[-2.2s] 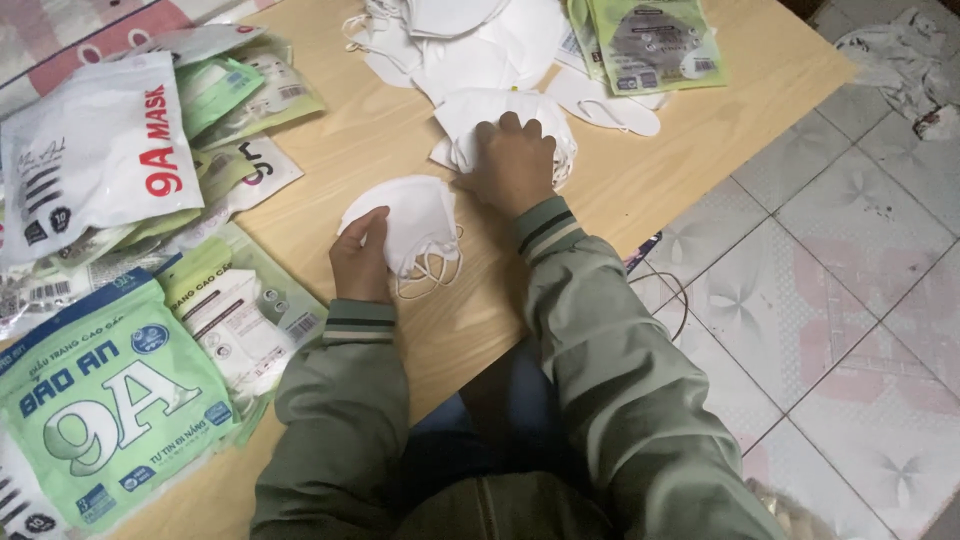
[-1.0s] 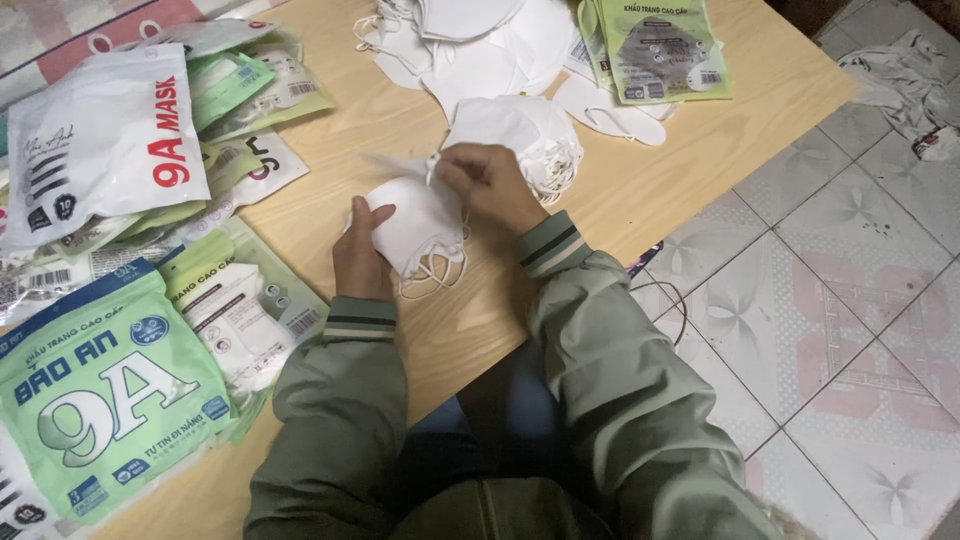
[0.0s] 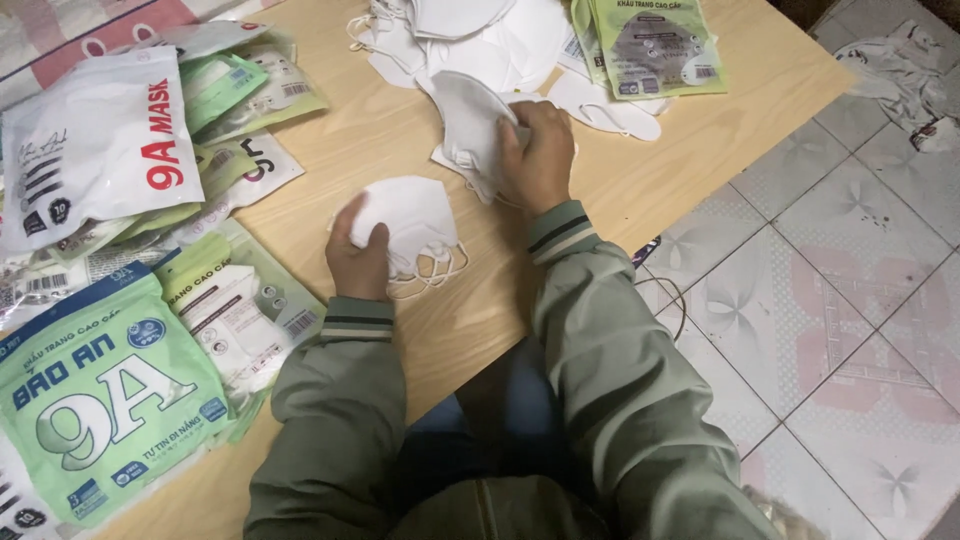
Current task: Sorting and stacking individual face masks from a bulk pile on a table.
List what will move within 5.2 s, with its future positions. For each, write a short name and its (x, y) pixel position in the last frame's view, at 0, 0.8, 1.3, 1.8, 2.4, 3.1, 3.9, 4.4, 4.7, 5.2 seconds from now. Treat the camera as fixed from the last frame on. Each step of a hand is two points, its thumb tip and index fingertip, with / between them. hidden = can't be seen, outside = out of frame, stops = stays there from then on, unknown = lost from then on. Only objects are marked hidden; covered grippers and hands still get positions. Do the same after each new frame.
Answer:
white folded mask: (474, 117) (411, 220) (411, 220) hidden hidden hidden hidden hidden hidden hidden
white folded mask: hidden (501, 119) (483, 119) (400, 218) (414, 222) hidden hidden hidden hidden hidden
white folded mask: hidden hidden hidden (516, 133) (513, 128) (412, 219) (417, 219) hidden hidden hidden
white folded mask: hidden hidden hidden hidden hidden (519, 131) (478, 147) (410, 208) (422, 215) hidden
white folded mask: hidden hidden hidden hidden hidden hidden hidden (518, 133) (512, 125) (413, 197)
left hand: (378, 226)/(356, 193) (385, 225)/(381, 203) (383, 217)/(386, 208) (382, 225)/(377, 216) (392, 231)/(389, 210) (386, 220)/(378, 207) (387, 222)/(386, 206) (384, 213)/(380, 208) (390, 208)/(380, 210) (383, 216)/(376, 217)
right hand: (500, 121)/(506, 110) (500, 170)/(500, 145) (488, 140)/(487, 133) (424, 200)/(419, 194) (503, 165)/(497, 159) (446, 184)/(439, 180) (480, 156)/(485, 157) (423, 197)/(425, 190) (505, 172)/(501, 160) (427, 208)/(418, 198)

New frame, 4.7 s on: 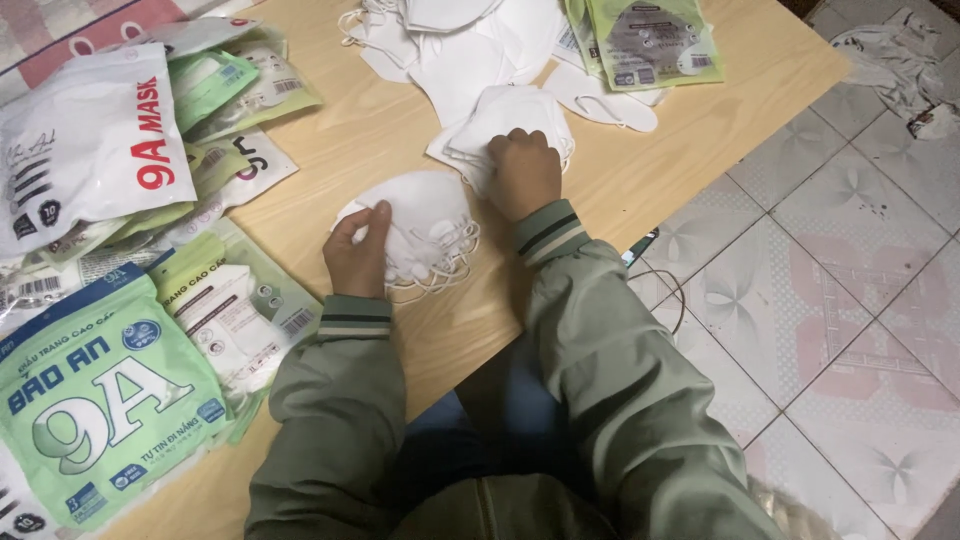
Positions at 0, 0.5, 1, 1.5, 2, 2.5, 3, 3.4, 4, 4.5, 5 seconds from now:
white folded mask: (504, 120) (405, 195) (413, 212) (413, 212) hidden hidden hidden hidden hidden hidden hidden
white folded mask: hidden (514, 125) (510, 114) (435, 161) (419, 206) (417, 203) hidden hidden hidden hidden hidden
white folded mask: hidden hidden hidden (516, 120) (512, 117) (463, 145) (418, 198) (420, 201) hidden hidden hidden
white folded mask: hidden hidden hidden hidden hidden hidden (516, 118) (509, 119) (403, 202) (419, 206) (419, 206)
left hand: (382, 206)/(373, 209) (376, 214)/(369, 215) (390, 224)/(385, 206) (387, 210)/(386, 207) (381, 215)/(382, 212) (388, 220)/(386, 202) (381, 212)/(384, 210) (381, 218)/(373, 201) (387, 201)/(390, 204) (390, 216)/(381, 205) (388, 221)/(388, 204)
right hand: (498, 167)/(493, 156) (420, 206)/(411, 196) (499, 163)/(492, 151) (454, 174)/(443, 164) (482, 171)/(481, 152) (475, 162)/(468, 150) (459, 173)/(452, 160) (527, 161)/(519, 147) (429, 225)/(412, 224) (512, 165)/(508, 145) (505, 155)/(500, 148)

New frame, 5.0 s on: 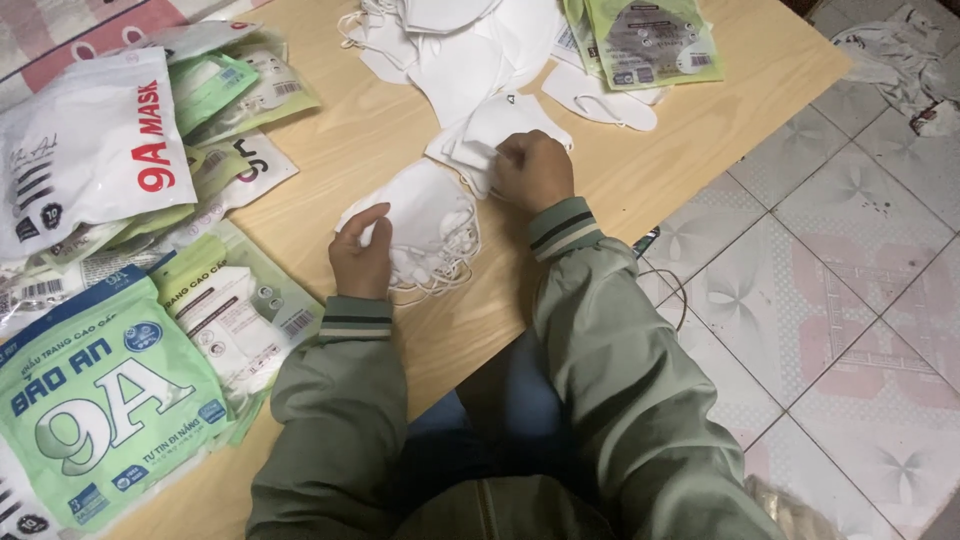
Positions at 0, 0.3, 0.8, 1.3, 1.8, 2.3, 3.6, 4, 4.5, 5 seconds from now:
stack of white masks: (417, 237) (417, 237) (417, 237) (417, 237) (417, 237) (417, 237) (417, 237) (417, 237) (417, 237) (456, 239)
white folded mask: (494, 129) (447, 150) (416, 201) (416, 206) hidden hidden hidden hidden hidden hidden
white folded mask: hidden (516, 124) (501, 124) (471, 133) (417, 203) (424, 199) hidden hidden hidden hidden
white folded mask: hidden hidden hidden hidden (509, 130) (506, 125) (422, 199) (422, 199) hidden hidden
white folded mask: hidden hidden hidden hidden hidden hidden (499, 125) (472, 127) (413, 200) (386, 194)
left hand: (388, 223)/(387, 206) (388, 213)/(388, 206) (382, 214)/(382, 212) (380, 219)/(365, 194) (389, 215)/(384, 208) (390, 222)/(386, 204) (384, 219)/(373, 194) (393, 213)/(391, 204) (394, 217)/(385, 213) (352, 215)/(336, 195)
right hand: (504, 157)/(498, 150) (458, 164)/(453, 159) (476, 175)/(469, 161) (489, 148)/(485, 140) (431, 183)/(427, 176) (511, 164)/(505, 154) (511, 160)/(508, 148) (489, 151)/(483, 141) (429, 192)/(431, 185) (437, 174)/(451, 171)

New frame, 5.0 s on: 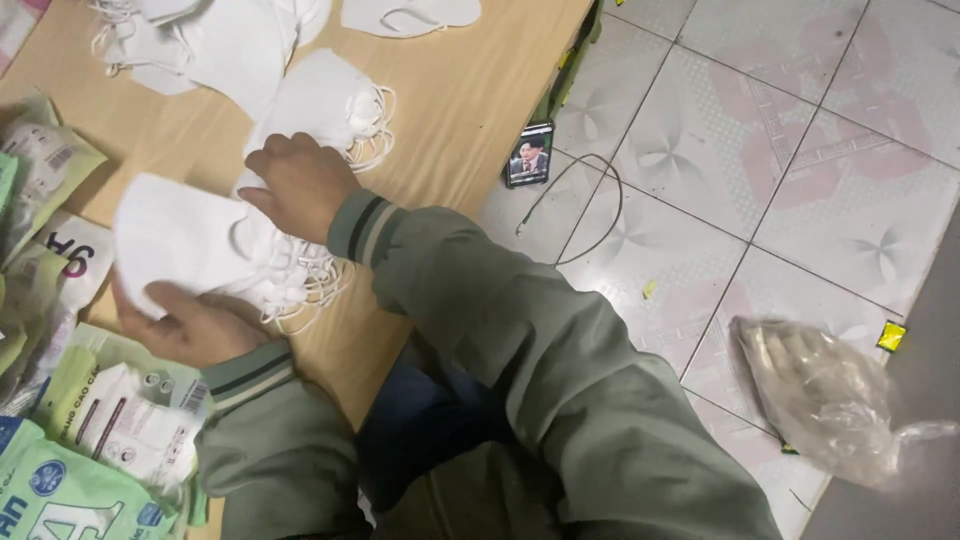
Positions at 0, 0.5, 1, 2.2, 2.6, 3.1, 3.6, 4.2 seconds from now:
stack of white masks: (282, 258) (262, 243) (268, 170) (220, 162) stops
white folded mask: (183, 243) (140, 291) (174, 256) (219, 235) (205, 242) (202, 203) (239, 243) (227, 240)
white mask with yellow sticker: hidden hidden hidden (281, 115) (281, 115) (281, 115) (281, 115) (216, 131)
left hand: (151, 284)/(117, 271) (145, 302)/(136, 271) (157, 287)/(158, 254) (161, 259)/(188, 244) (157, 258)/(185, 249) (142, 270)/(166, 242) (209, 258)/(158, 248) (198, 271)/(186, 251)
right hand: (242, 191)/(264, 179) (267, 248)/(255, 165) (282, 177)/(279, 87) (220, 201)/(213, 176) (208, 213)/(192, 197) (226, 158)/(236, 149) (221, 172)/(237, 172) (259, 100)/(262, 98)

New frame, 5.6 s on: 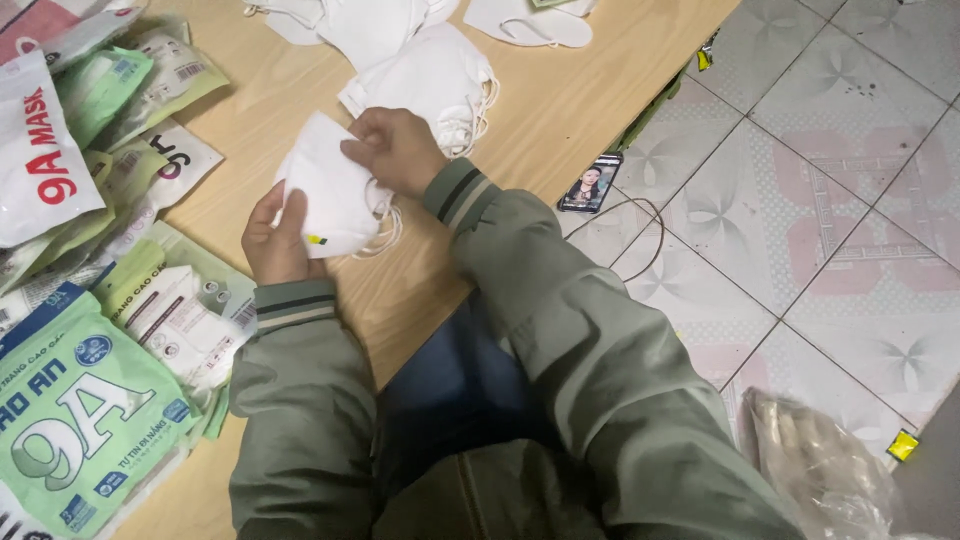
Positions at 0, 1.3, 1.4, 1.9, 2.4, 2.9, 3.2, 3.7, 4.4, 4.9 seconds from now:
white mask with yellow sticker: (327, 187) (341, 246) stops
white folded mask: (415, 78) (327, 174) (330, 175) (332, 197) hidden hidden hidden hidden hidden hidden
white folded mask: hidden (408, 83) (410, 83) (334, 98) (331, 173) (343, 177) (343, 177) hidden hidden hidden
white folded mask: hidden hidden hidden hidden (398, 84) (413, 85) (410, 68) (337, 173) (345, 184) (347, 183)
left hand: (300, 193)/(285, 183) (298, 201)/(289, 202) (301, 201)/(288, 200) (291, 186)/(295, 185) (300, 199)/(294, 198) (311, 201)/(285, 176) (309, 204)/(307, 189) stops
right hand: (342, 143)/(354, 147) (426, 83)/(456, 44) (442, 99)/(469, 71) (377, 98)/(384, 83) (414, 79)/(429, 63) (450, 94)/(488, 48) (453, 51)/(455, 43) (357, 157)/(365, 137) (451, 81)/(449, 69) (458, 89)/(450, 72)

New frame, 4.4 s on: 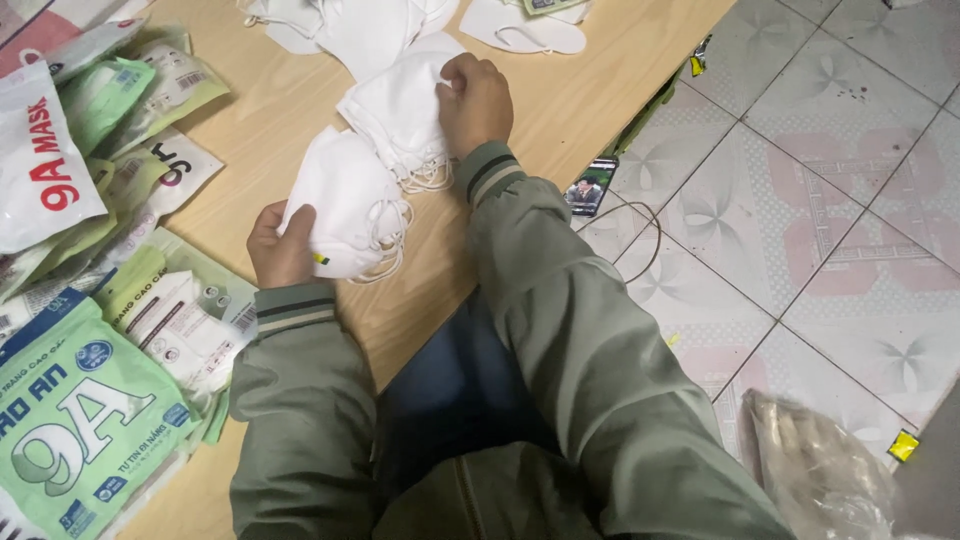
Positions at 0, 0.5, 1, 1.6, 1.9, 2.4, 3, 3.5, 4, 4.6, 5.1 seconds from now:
white folded mask: (401, 99) (397, 104) (395, 99) (391, 99) (387, 106) (346, 170) (348, 186) (358, 200) (358, 200) hidden hidden
white folded mask: hidden hidden hidden hidden hidden hidden (406, 81) (393, 97) (346, 93) (338, 195) (340, 197)
left hand: (307, 208)/(303, 206) (308, 207)/(298, 200) (308, 207)/(298, 201) (309, 206)/(298, 200) (308, 206)/(298, 200) (267, 184)/(301, 192) (241, 190)/(285, 177) (319, 206)/(314, 195) (283, 186)/(313, 195) (300, 202)/(300, 201) (299, 203)/(291, 197)
right hand: (446, 90)/(444, 79) (453, 98)/(444, 81) (428, 102)/(457, 46) (445, 90)/(428, 46) (430, 71)/(420, 70) (371, 114)/(369, 118) (367, 152)/(360, 142) (429, 99)/(451, 44) (393, 63)/(403, 40) (416, 117)/(442, 73) (429, 93)/(427, 81)

